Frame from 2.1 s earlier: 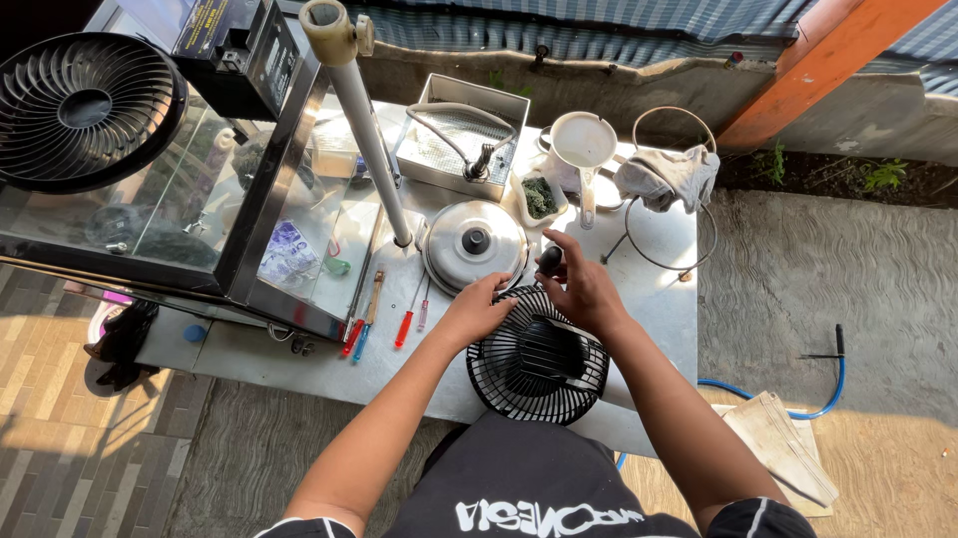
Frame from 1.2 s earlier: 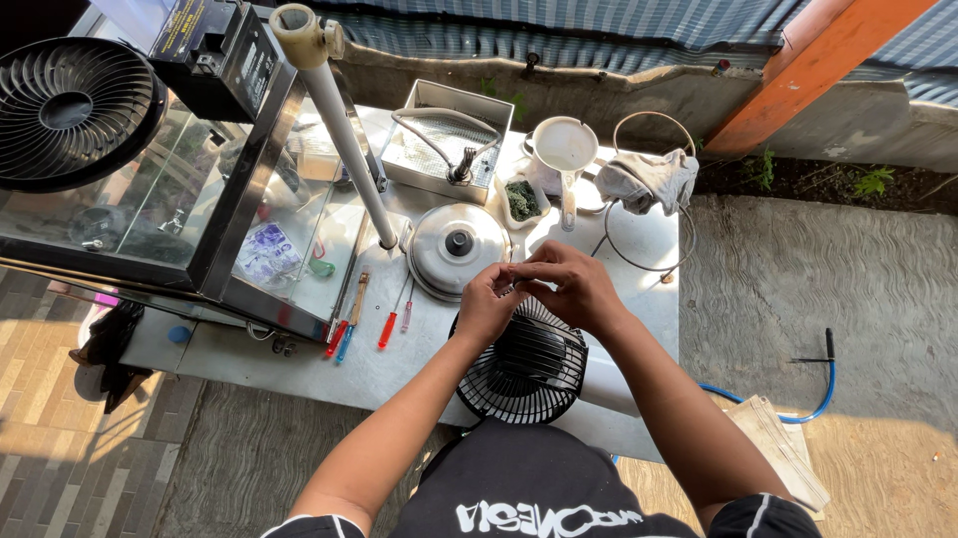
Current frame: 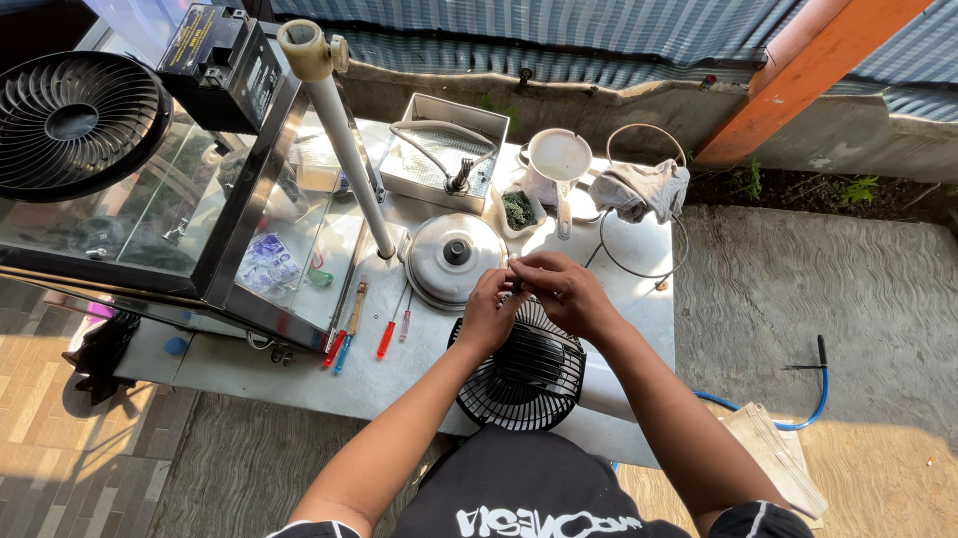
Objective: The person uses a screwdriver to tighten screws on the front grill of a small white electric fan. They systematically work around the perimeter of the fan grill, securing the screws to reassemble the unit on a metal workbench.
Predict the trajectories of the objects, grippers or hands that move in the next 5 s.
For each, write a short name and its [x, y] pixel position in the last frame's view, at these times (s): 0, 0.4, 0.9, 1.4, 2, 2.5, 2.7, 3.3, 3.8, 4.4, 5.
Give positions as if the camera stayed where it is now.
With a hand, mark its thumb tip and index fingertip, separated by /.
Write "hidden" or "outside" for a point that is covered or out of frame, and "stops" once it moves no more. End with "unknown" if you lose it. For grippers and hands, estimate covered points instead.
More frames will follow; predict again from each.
left hand: [530, 291]/[523, 278] [526, 294]/[521, 277] [535, 300]/[517, 272] [532, 296]/[526, 272] [527, 299]/[535, 277] [535, 300]/[523, 281] [533, 298]/[526, 272] [530, 308]/[534, 279] [539, 296]/[521, 277] [534, 304]/[535, 284] [526, 312]/[516, 284]
right hand: [529, 288]/[508, 266] [520, 296]/[509, 271] [523, 299]/[540, 278] [524, 303]/[516, 270] [534, 293]/[537, 281] [511, 290]/[553, 289] [522, 301]/[537, 276] [537, 286]/[535, 280] [531, 297]/[538, 287] [544, 289]/[517, 285] [542, 280]/[534, 284]

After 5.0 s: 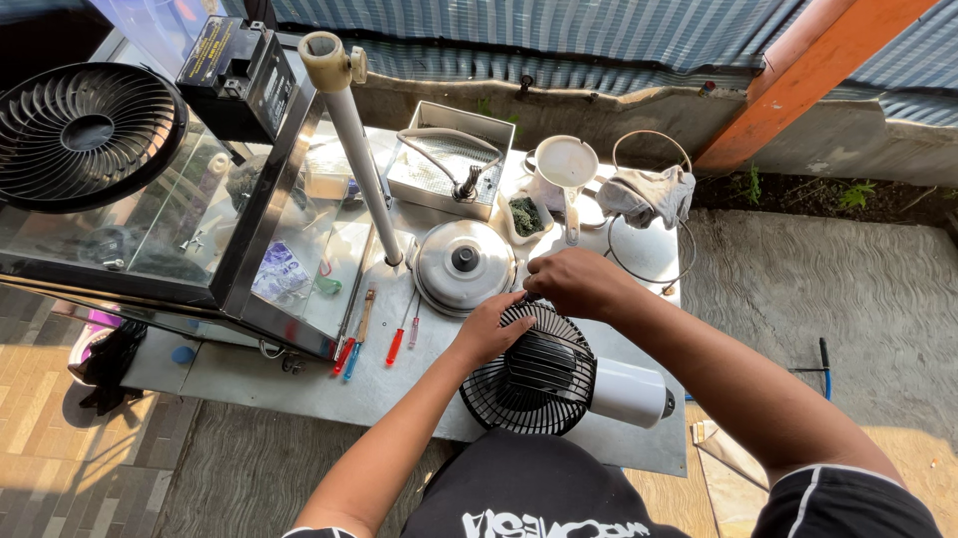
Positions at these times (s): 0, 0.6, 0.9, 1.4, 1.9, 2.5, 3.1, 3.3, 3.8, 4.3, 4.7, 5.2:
screwdriver with dark blue handle: [531, 296] [531, 296] [527, 300] [546, 281] [609, 291] [625, 293] [632, 244] [634, 245] [651, 240] [658, 224] stops
left hand: [532, 320]/[522, 292] [530, 323]/[522, 292] [530, 324]/[522, 294] [527, 321]/[520, 288] [571, 290]/[565, 286] [597, 290]/[593, 277] [607, 278]/[598, 240] [608, 284]/[594, 245] [622, 270]/[619, 259] [527, 341]/[520, 339] [351, 437]/[347, 429] [250, 395]/[237, 385]
right hand: [549, 288]/[540, 293] [543, 299]/[545, 297] [539, 302]/[538, 300] [555, 296]/[554, 273] [643, 308]/[645, 286] [662, 307]/[665, 289] [672, 254]/[677, 234] [674, 259]/[686, 230] [704, 241]/[702, 237] [596, 296]/[582, 298] [426, 366]/[415, 355] [310, 303]/[302, 296]

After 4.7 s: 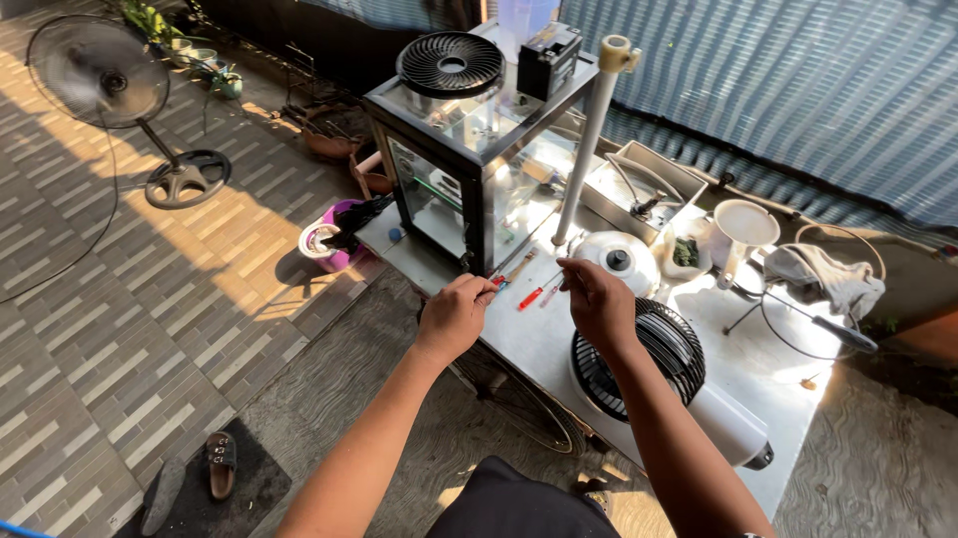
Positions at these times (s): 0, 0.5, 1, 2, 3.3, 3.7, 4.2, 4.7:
left hand: [492, 293]/[491, 289] [457, 227]/[454, 219] [460, 134]/[463, 126] [463, 120]/[473, 98] [595, 263]/[612, 255] [679, 368]/[683, 365] [713, 379]/[704, 375] [737, 351]/[731, 344]
right hand: [564, 275]/[560, 265] [519, 194]/[516, 189] [508, 127]/[503, 120] [491, 118]/[490, 113] [623, 288]/[630, 279] [717, 393]/[717, 377] [760, 437]/[753, 417] [797, 413]/[785, 392]

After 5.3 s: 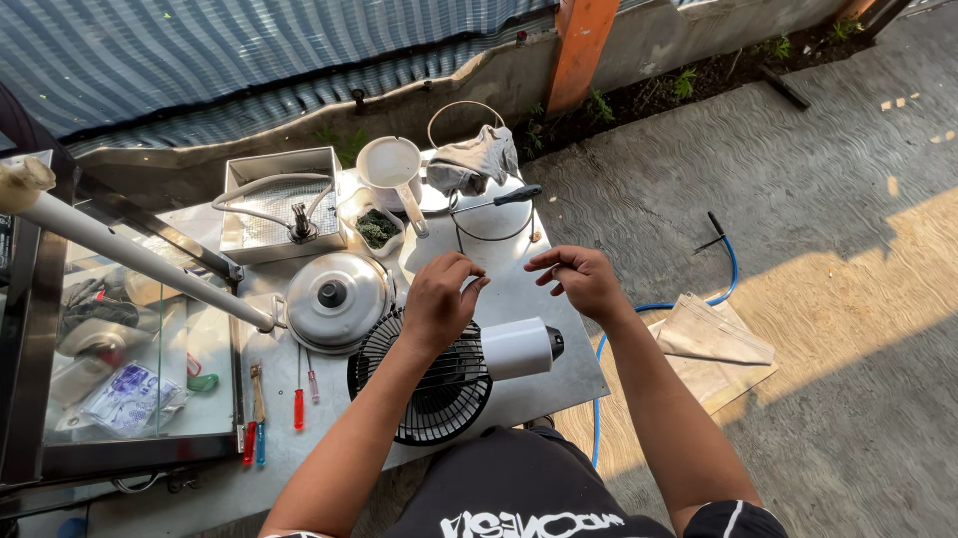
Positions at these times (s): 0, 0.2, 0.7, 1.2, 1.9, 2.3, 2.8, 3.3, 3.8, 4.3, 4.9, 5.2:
screwdriver with dark blue handle: [498, 200] [498, 200] [497, 195] [515, 201] [489, 250] [473, 283] [460, 300] [452, 292] [473, 252] [460, 227] [444, 231] [453, 228]
tiny screw: hidden hidden hidden [469, 244] [436, 295] [421, 322] [399, 339] [394, 332] [418, 296] [414, 272] [395, 280] [410, 277]
left hand: [485, 282]/[478, 277] [490, 254]/[482, 252] [493, 243]/[485, 244] [472, 244]/[466, 239] [441, 301]/[435, 297] [419, 329]/[417, 322] [399, 346]/[398, 339] [393, 339]/[393, 333] [415, 318]/[380, 276] [413, 329]/[380, 321] [453, 341]/[419, 337] [462, 367]/[425, 356]
right hand: [559, 270]/[533, 264] [561, 243]/[535, 236] [526, 199]/[517, 177] [535, 173]/[526, 174] [515, 225]/[506, 215] [501, 259]/[493, 247] [491, 281]/[485, 266] [478, 282]/[473, 255] [492, 238]/[485, 220] [476, 209]/[469, 196] [456, 211]/[451, 203] [466, 206]/[460, 196]

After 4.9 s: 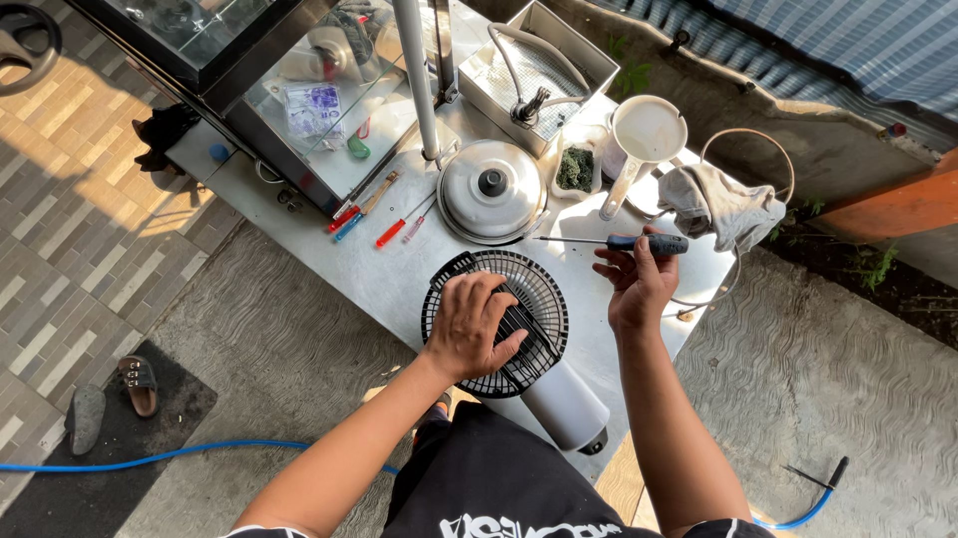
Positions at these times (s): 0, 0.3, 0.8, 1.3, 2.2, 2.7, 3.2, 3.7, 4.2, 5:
small white fan with black grill: [512, 341] [507, 353] [496, 368] [488, 372] [496, 339] [498, 327] stops
screwdriver with dark blue handle: [614, 242] [623, 249] [625, 276] [633, 327] [632, 323] [613, 306] [624, 301] [623, 314] [612, 328] [582, 322]
tiny screw: [537, 238] [550, 248] [549, 261] [555, 303] [552, 306] [557, 312] [567, 312] [572, 325] [565, 330] hidden
left hand: [526, 333]/[508, 301] [511, 358]/[497, 319] [484, 389]/[476, 343] [473, 402]/[477, 355] [497, 333]/[481, 297] [505, 310]/[495, 278] [520, 300]/[502, 289] [521, 338]/[506, 326] [524, 332]/[508, 322] [521, 311]/[507, 300]
right hand: [643, 241]/[647, 228] [656, 247]/[661, 232] [657, 276]/[667, 264] [666, 330]/[680, 318] [665, 321]/[679, 310] [615, 300]/[635, 285] [625, 297]/[641, 281] [620, 305]/[639, 293] [602, 320]/[622, 309] [564, 323]/[602, 293]

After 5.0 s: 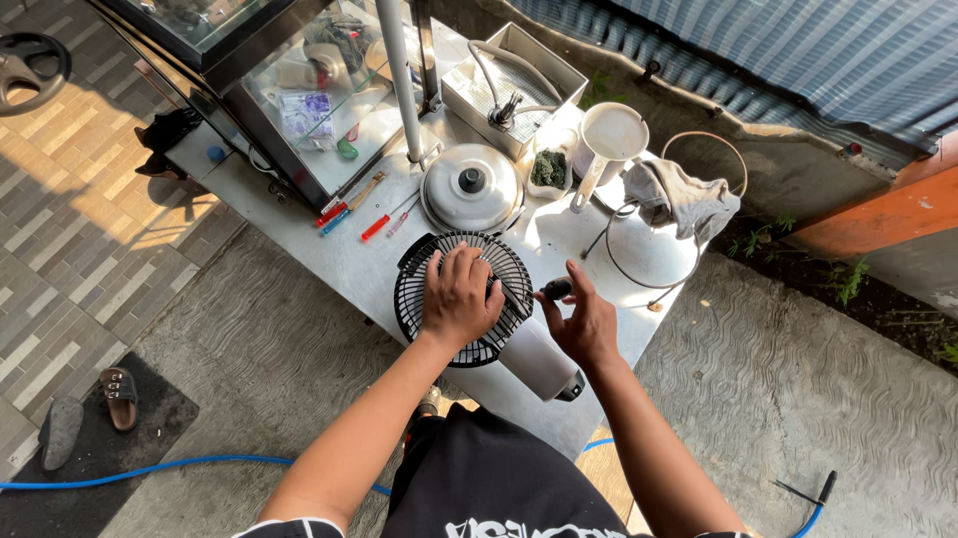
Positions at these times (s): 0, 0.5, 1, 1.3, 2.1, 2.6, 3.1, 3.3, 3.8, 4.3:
screwdriver with dark blue handle: [552, 291] [542, 286] [534, 277] [535, 282] [517, 277] [518, 275] stops
left hand: [497, 283]/[484, 273] [497, 285]/[483, 276] [498, 284]/[497, 258] [534, 295]/[525, 262] [516, 297]/[524, 278] [515, 291]/[528, 274] [511, 285]/[521, 271] stops
right hand: [536, 295]/[569, 262] [538, 283]/[540, 257] [536, 275]/[532, 246] [533, 279]/[534, 250] [504, 283]/[520, 264] [509, 285]/[521, 270] [502, 276]/[521, 269] [505, 275]/[528, 278] [503, 280]/[521, 276] [499, 277]/[532, 282]

